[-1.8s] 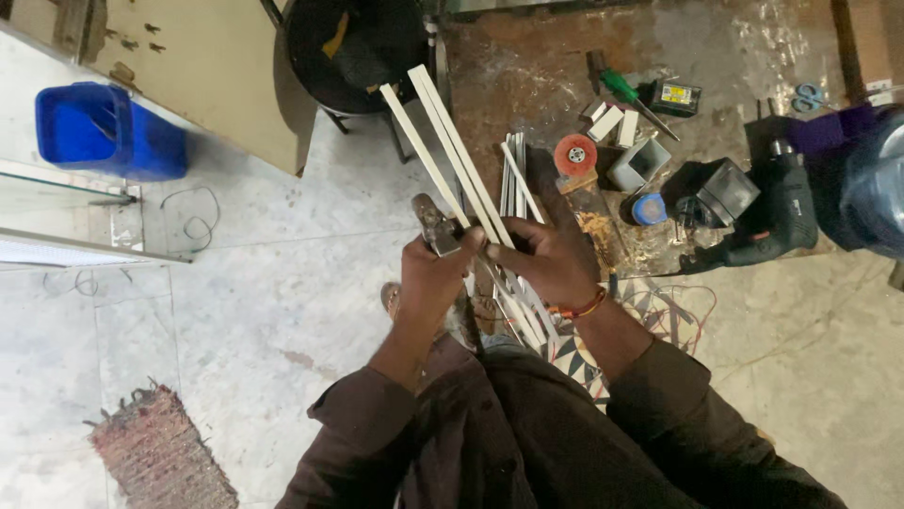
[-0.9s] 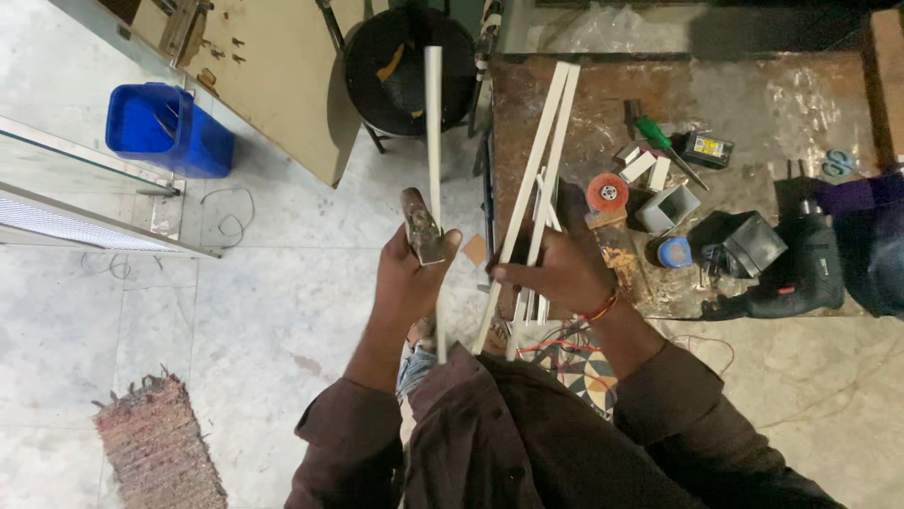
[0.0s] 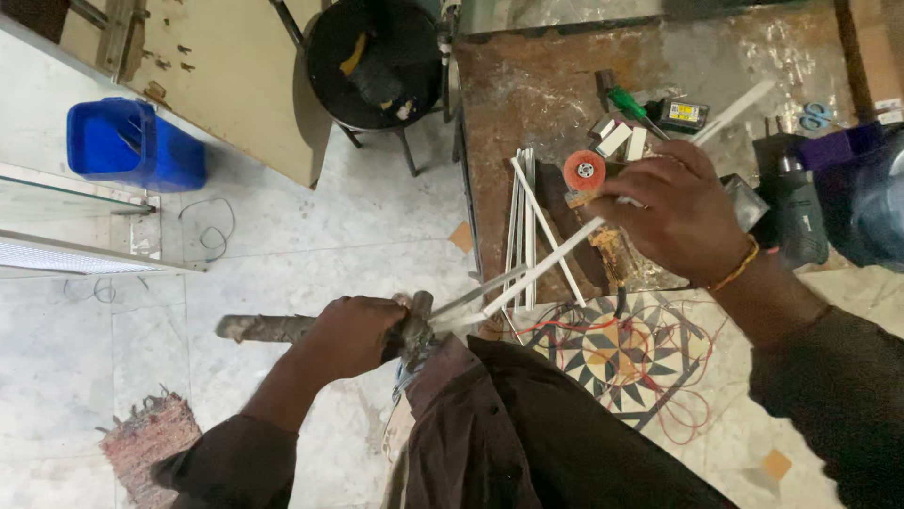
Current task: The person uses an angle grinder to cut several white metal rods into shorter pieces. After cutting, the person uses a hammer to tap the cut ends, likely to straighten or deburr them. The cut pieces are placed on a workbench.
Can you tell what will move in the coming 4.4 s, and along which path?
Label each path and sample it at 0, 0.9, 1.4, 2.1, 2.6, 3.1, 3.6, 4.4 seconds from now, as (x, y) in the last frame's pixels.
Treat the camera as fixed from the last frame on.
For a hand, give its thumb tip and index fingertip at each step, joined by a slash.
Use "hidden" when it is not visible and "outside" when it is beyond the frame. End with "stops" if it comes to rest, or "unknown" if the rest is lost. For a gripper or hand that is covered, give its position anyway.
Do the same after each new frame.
hammer with worn handle: (325, 331) (374, 276) (352, 305) (349, 326) (348, 328) (356, 317) (402, 293) (455, 281)
white metal rod: (469, 297) (373, 248) (329, 272) (311, 290) (303, 290) (323, 276) (384, 244) (415, 186)
pair of white metal rods: (621, 205) (547, 217) (556, 210) (574, 185) (579, 224) stops
bundle of white metal rods: (520, 229) (520, 229) (520, 229) (520, 229) (520, 229) (528, 209) (549, 225) (549, 225)
left hand: (393, 336)/(393, 319) (388, 246)/(395, 249) (337, 264)/(340, 269) (321, 284)/(325, 290) (315, 284)/(319, 289) (344, 274)/(346, 276) (403, 248)/(404, 240) (419, 236)/(427, 214)
right hand: (621, 215)/(602, 205) (547, 255)/(563, 249) (562, 249)/(578, 251) (578, 218)/(594, 220) (554, 240)/(578, 225) (521, 267)/(528, 237) (447, 348)/(433, 316) (488, 335)/(469, 350)

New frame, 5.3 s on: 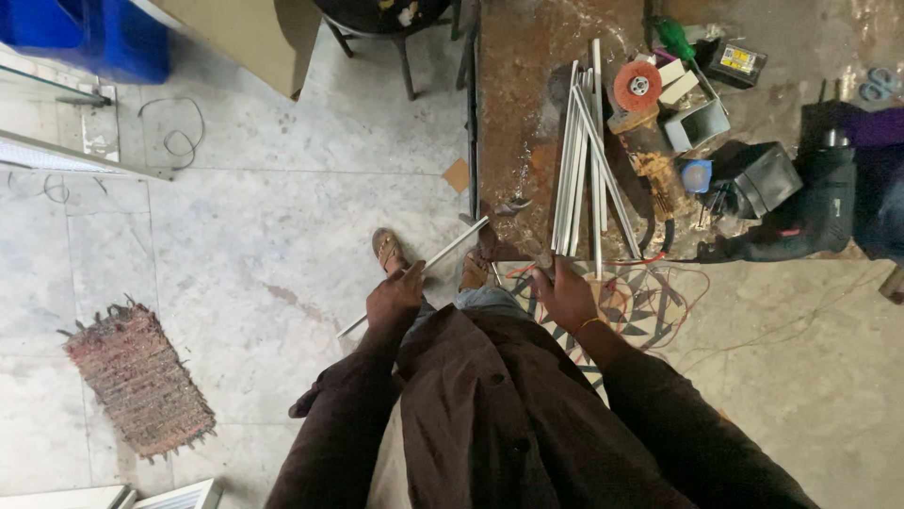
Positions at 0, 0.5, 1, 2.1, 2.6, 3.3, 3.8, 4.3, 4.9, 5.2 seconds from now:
hammer with worn handle: (534, 243) (529, 243) (525, 243) (529, 239) (534, 230) (528, 212) (543, 222) (534, 252) (534, 245) (521, 252)
white metal rod: (415, 273) (416, 273) (417, 274) (420, 276) (418, 275) (395, 223) (417, 275) (417, 275) (418, 274) (425, 275)
left hand: (422, 280)/(421, 263) (423, 284)/(422, 260) (423, 282)/(423, 263) (428, 275)/(425, 275) (426, 272)/(421, 266) (406, 228)/(418, 224) (433, 270)/(432, 260) (434, 266)/(431, 261) (434, 268)/(431, 268) (437, 260)/(444, 272)
right hand: (536, 274)/(550, 261) (527, 272)/(543, 258) (528, 273)/(546, 252) (520, 271)/(538, 251) (527, 265)/(546, 250) (507, 243)/(508, 239) (533, 244)/(542, 243) (527, 273)/(542, 266) stops

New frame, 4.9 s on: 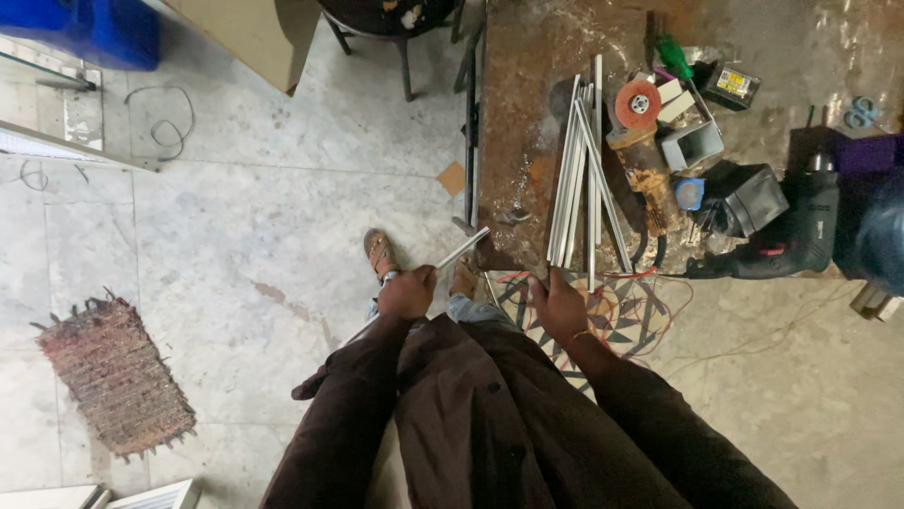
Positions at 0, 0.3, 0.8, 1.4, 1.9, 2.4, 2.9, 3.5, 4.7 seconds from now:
hammer with worn handle: (535, 257) (522, 264) (521, 264) (554, 274) (630, 238) (637, 217) (522, 268) (536, 259) (529, 256)
white metal rod: (417, 283) (423, 284) (424, 286) (434, 274) (540, 172) stops
white metal rod: hidden hidden hidden hidden (603, 159) (600, 164) (467, 222) (418, 300) (423, 296)
left hand: (434, 277)/(431, 277) (437, 269)/(443, 281) (439, 270)/(444, 282) (448, 270)/(445, 268) (515, 195)/(495, 175) (511, 243)/(504, 227) (477, 240)/(485, 229) (437, 285)/(433, 277) (438, 286)/(434, 287)
right hand: (531, 285)/(545, 274) (524, 286)/(540, 274) (522, 286)/(538, 276) (544, 297)/(558, 292) (618, 261)/(636, 260) (618, 240)/(639, 235) (520, 298)/(539, 281) (534, 279)/(550, 275) (526, 282)/(539, 273)

